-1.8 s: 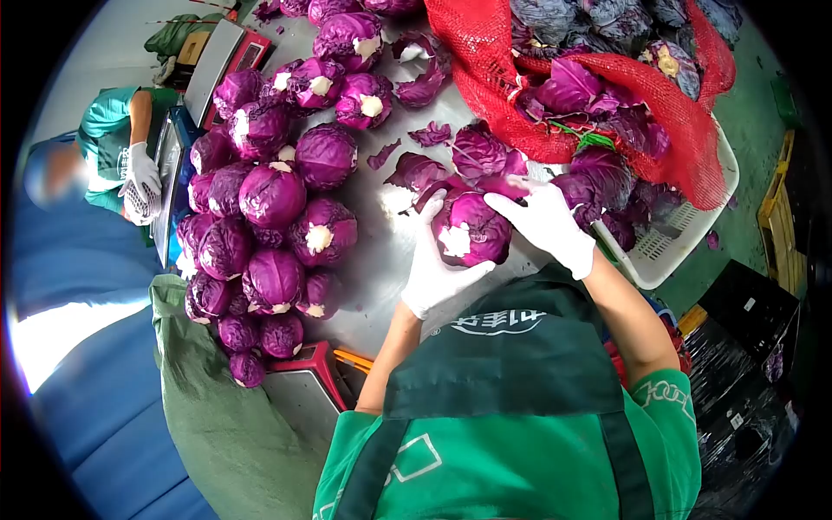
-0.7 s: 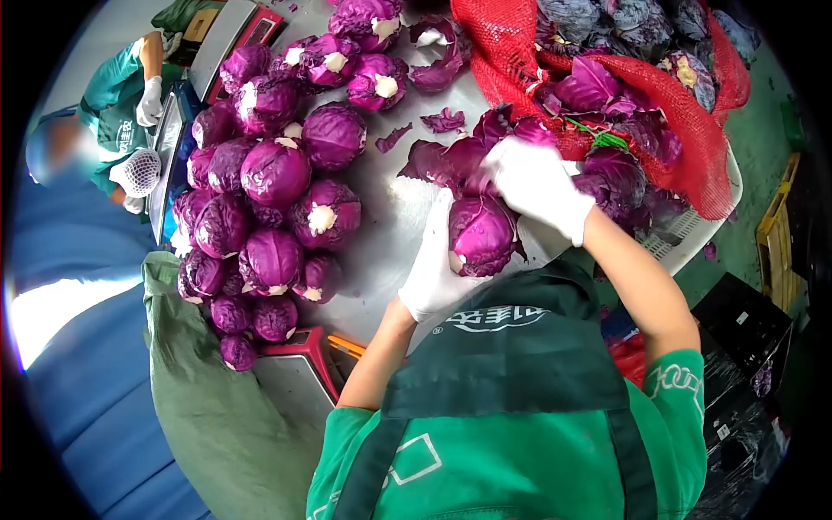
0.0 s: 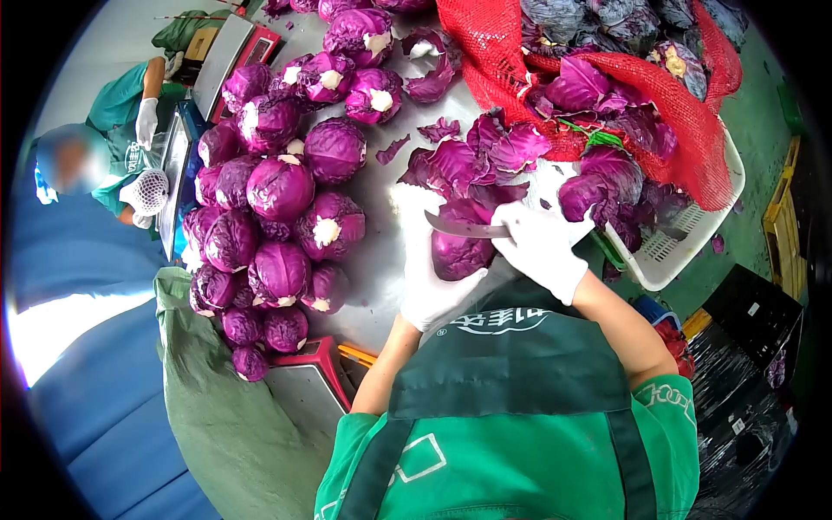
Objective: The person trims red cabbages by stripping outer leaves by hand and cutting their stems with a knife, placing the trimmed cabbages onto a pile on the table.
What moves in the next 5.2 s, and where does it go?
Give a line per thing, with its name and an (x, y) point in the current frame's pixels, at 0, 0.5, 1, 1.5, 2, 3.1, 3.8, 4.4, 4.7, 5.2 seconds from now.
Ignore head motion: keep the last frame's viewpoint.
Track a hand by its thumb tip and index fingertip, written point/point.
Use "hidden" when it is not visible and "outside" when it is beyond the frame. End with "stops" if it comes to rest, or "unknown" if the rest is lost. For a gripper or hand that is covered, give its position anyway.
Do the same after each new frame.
red cabbage: (463, 242) (448, 236) (448, 219) (399, 204) (183, 144) hidden hidden hidden hidden hidden
red cabbage: hidden hidden hidden hidden hidden outside (509, 89) (481, 208) (483, 206) (487, 195)
curved knife with wooden handle: (484, 230) (487, 192) (491, 173) (494, 160) (574, 194) outside (591, 80) (566, 209) (531, 213) (528, 198)
bunch of loose cabbage leaves: (481, 159) (481, 159) (481, 159) (484, 173) (571, 195) (624, 200) stops
left hand: (480, 270)/(434, 206) (394, 241)/(425, 204) (407, 217)/(416, 189) (353, 206)/(405, 174) (197, 136)/(165, 138) outside (520, 111)/(468, 47) (488, 211)/(454, 170) (493, 209)/(459, 166) (500, 206)/(461, 159)
right hand: (496, 229)/(503, 215) (470, 209)/(458, 184) (492, 189)/(492, 174) (499, 183)/(500, 132) (577, 217)/(578, 172) outside (573, 93)/(548, 71) (560, 223)/(559, 185) (539, 241)/(545, 233) (541, 224)/(544, 218)

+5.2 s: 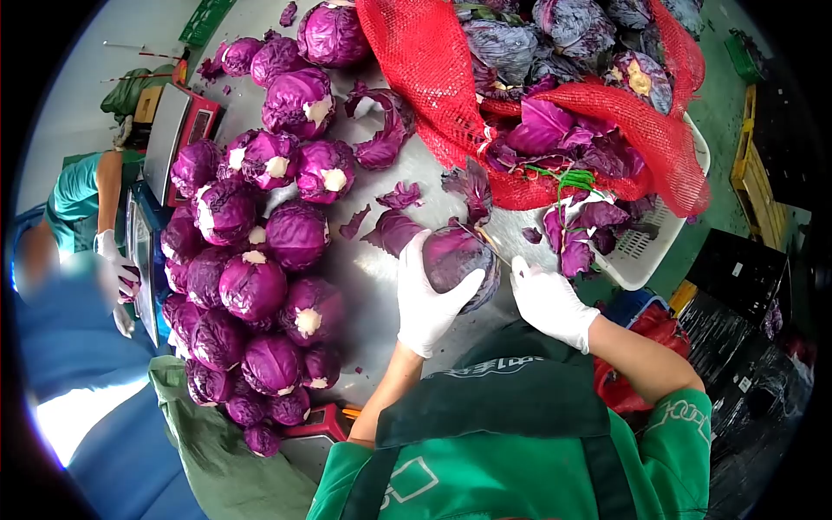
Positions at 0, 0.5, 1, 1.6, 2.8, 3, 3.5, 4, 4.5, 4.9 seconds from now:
red cabbage: (460, 268) (443, 291) (450, 290) (446, 298) (433, 303) (431, 304) (436, 299) (429, 309) stops
curved knife with wooden handle: (501, 253) (484, 267) (461, 280) (476, 190) (495, 218) (441, 297) (440, 242) (442, 247) (444, 253) (426, 253)
left hand: (475, 277)/(427, 233) (447, 298)/(404, 268) (449, 294)/(417, 261) (445, 315)/(412, 280) (441, 312)/(392, 297) (437, 308)/(391, 291) (448, 309)/(397, 288) (441, 317)/(397, 286) (441, 314)/(397, 275) (449, 319)/(407, 271)
right hand: (517, 278)/(519, 270) (495, 273)/(475, 248) (489, 293)/(475, 268) (486, 205)/(484, 187) (500, 236)/(488, 206) (473, 304)/(450, 269) (457, 248)/(445, 228) (445, 305)/(413, 243) (448, 279)/(423, 233) (446, 269)/(434, 242)

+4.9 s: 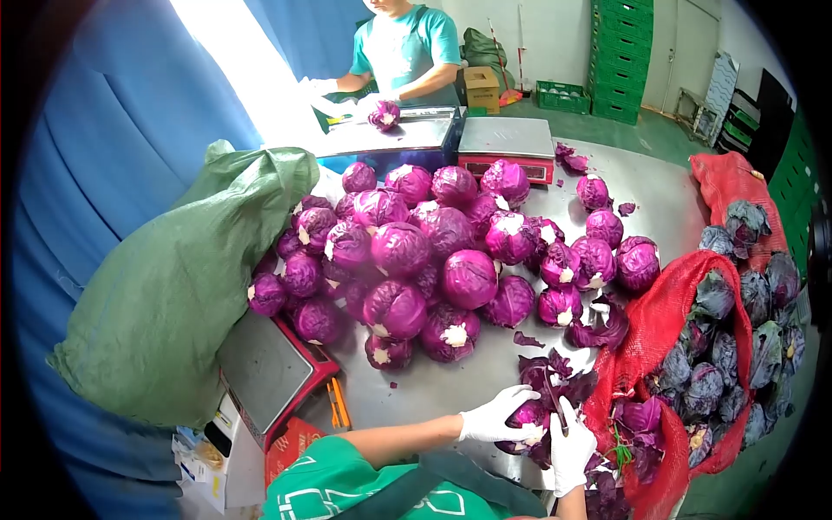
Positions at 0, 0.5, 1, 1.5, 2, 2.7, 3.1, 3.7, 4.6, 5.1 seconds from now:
red cabbage: (525, 424) (529, 432) (525, 434) (522, 429) (521, 427) (522, 427) (523, 421) (546, 435) (532, 426) (535, 425)
curved knife with wooden handle: (555, 400) (572, 393) (580, 393) (582, 395) (569, 410) (562, 423) (574, 437) (571, 415) (579, 448) (545, 430)
left hand: (530, 437)/(535, 395) (530, 448)/(547, 403) (520, 452)/(542, 416) (519, 442)/(536, 406) (518, 441)/(533, 404) (517, 442)/(536, 407) (515, 432)/(524, 397) (553, 426)/(570, 412) (528, 403)/(537, 394) (535, 407)/(544, 390)
right hand: (553, 417)/(564, 401) (568, 404)/(571, 408) (573, 397)/(576, 403) (564, 409)/(576, 389) (549, 431)/(552, 425) (546, 441)/(547, 438) (559, 442)/(564, 433) (556, 436)/(567, 422) (576, 448)/(581, 438) (542, 447)/(562, 426)

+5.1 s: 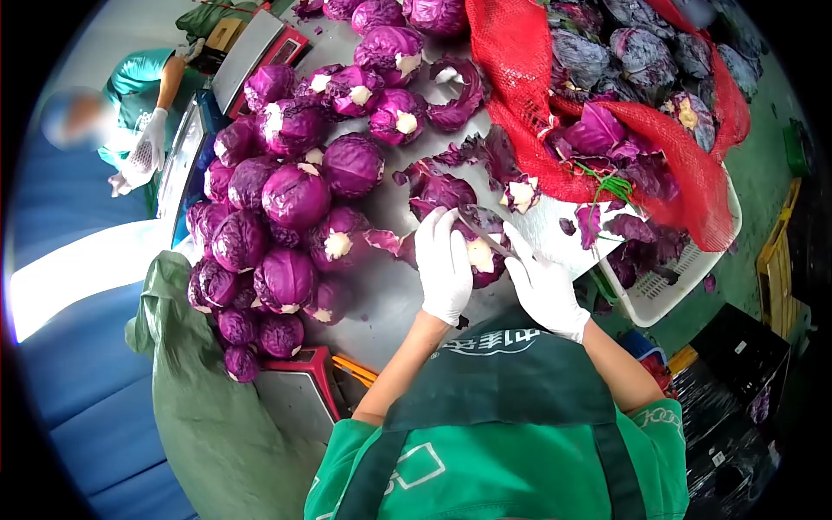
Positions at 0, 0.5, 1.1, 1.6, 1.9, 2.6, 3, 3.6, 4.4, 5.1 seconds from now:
red cabbage: (476, 250) (476, 245) (480, 254) (478, 255) (466, 256) (471, 264) (444, 252) (471, 258) (453, 266) (483, 253)
curved knife with wooden handle: (493, 243) (489, 230) (498, 210) (466, 209) (513, 174) (501, 209) (492, 231) hidden hidden (498, 168)
left hand: (456, 234)/(448, 210) (454, 232)/(451, 213) (461, 250)/(467, 227) (491, 266)/(464, 221) (470, 266)/(448, 223) (476, 270)/(456, 232) (435, 261)/(414, 235) (487, 287)/(447, 231) (463, 276)/(419, 246) (505, 289)/(492, 227)
right hand: (507, 262)/(508, 223) (506, 244)/(501, 211) (493, 221)/(501, 208) (476, 228)/(487, 212) (497, 184)/(507, 180) (495, 236)/(499, 225) (474, 245)/(480, 218) (539, 181)/(543, 183) (472, 216)/(486, 212) (505, 182)/(510, 179)

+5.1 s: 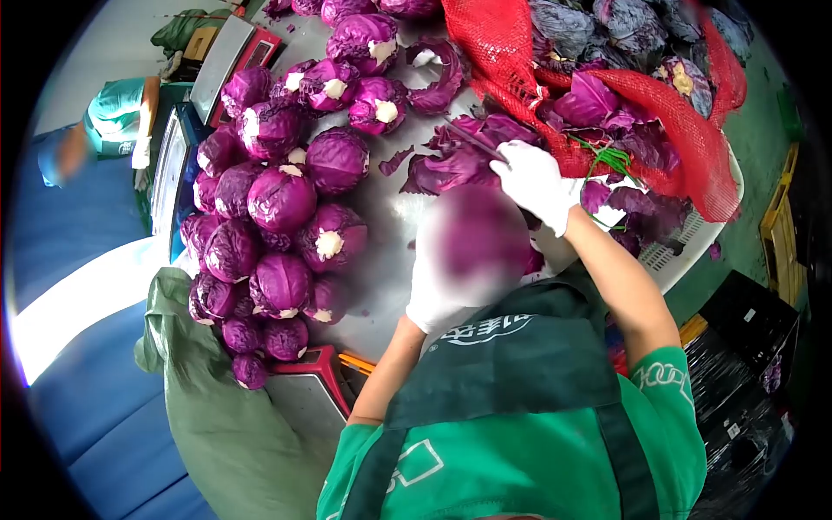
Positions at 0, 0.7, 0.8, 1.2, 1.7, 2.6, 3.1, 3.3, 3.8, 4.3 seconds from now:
red cabbage: (476, 240) (469, 216) (476, 213) (460, 203) (475, 223) (459, 212) (451, 218) (460, 228) (475, 232) (476, 241)
curved knife with wooden handle: (486, 148) (518, 190) (520, 181) (531, 145) (541, 104) (505, 190) (499, 193) (500, 202) (494, 182) (457, 219)
left hand: (503, 276)/(483, 214) (500, 242)/(479, 203) (500, 238)/(490, 205) (493, 245)/(479, 197) (498, 257)/(440, 198) (479, 234)/(421, 183) (465, 248)/(414, 186) (484, 264)/(421, 201) (498, 261)/(438, 207) (490, 272)/(442, 201)
right hand: (495, 163)/(501, 158) (511, 209)/(506, 180) (530, 205)/(524, 174) (513, 230)/(508, 186) (552, 124)/(542, 121) (499, 202)/(499, 180) (480, 206)/(493, 168) (472, 218)/(494, 180) (514, 192)/(524, 185) (473, 223)/(461, 202)

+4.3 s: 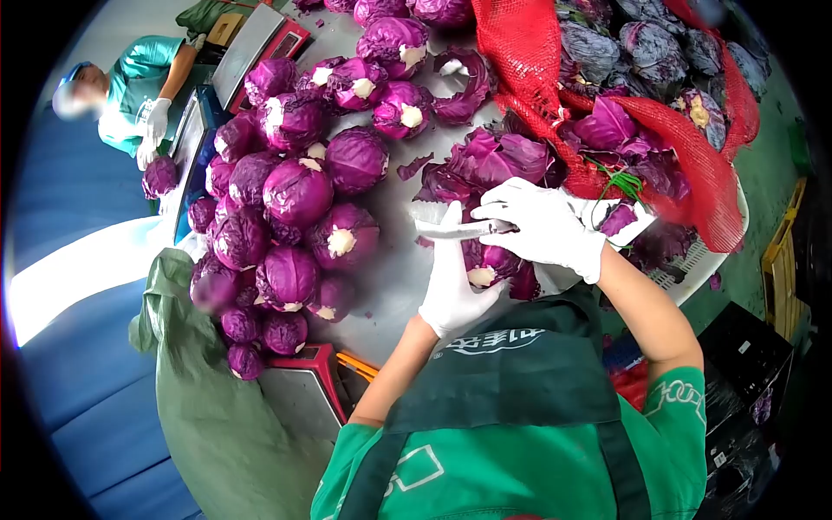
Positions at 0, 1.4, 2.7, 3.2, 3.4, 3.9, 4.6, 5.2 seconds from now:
red cabbage: (489, 252) (477, 247) (465, 277) (421, 246) (411, 240) (212, 171) (235, 136) (239, 124)
curved knife with wooden handle: (473, 229) (486, 215) (470, 216) (503, 155) (494, 170) (475, 201) (657, 234) (741, 260)
bunch of loose cabbage leaves: (494, 164) (494, 164) (494, 164) (494, 164) (478, 188) (481, 197) (631, 222) (633, 211)
red mesh sack of cabbages: (619, 96) (619, 96) (619, 96) (619, 96) (619, 96) (619, 96) (619, 96) (652, 32)
left hand: (500, 284)/(460, 210) (482, 278)/(463, 218) (475, 317)/(445, 258) (354, 262)/(407, 225) (343, 262)/(395, 221) (212, 187)/(166, 188) (222, 142)/(190, 129) outside
right hand: (489, 235)/(479, 212) (491, 227)/(500, 202) (446, 231)/(465, 225) (479, 179)/(488, 159) (455, 243)/(466, 184) (487, 251)/(489, 186) (639, 255)/(662, 210) (730, 259)/(727, 256)

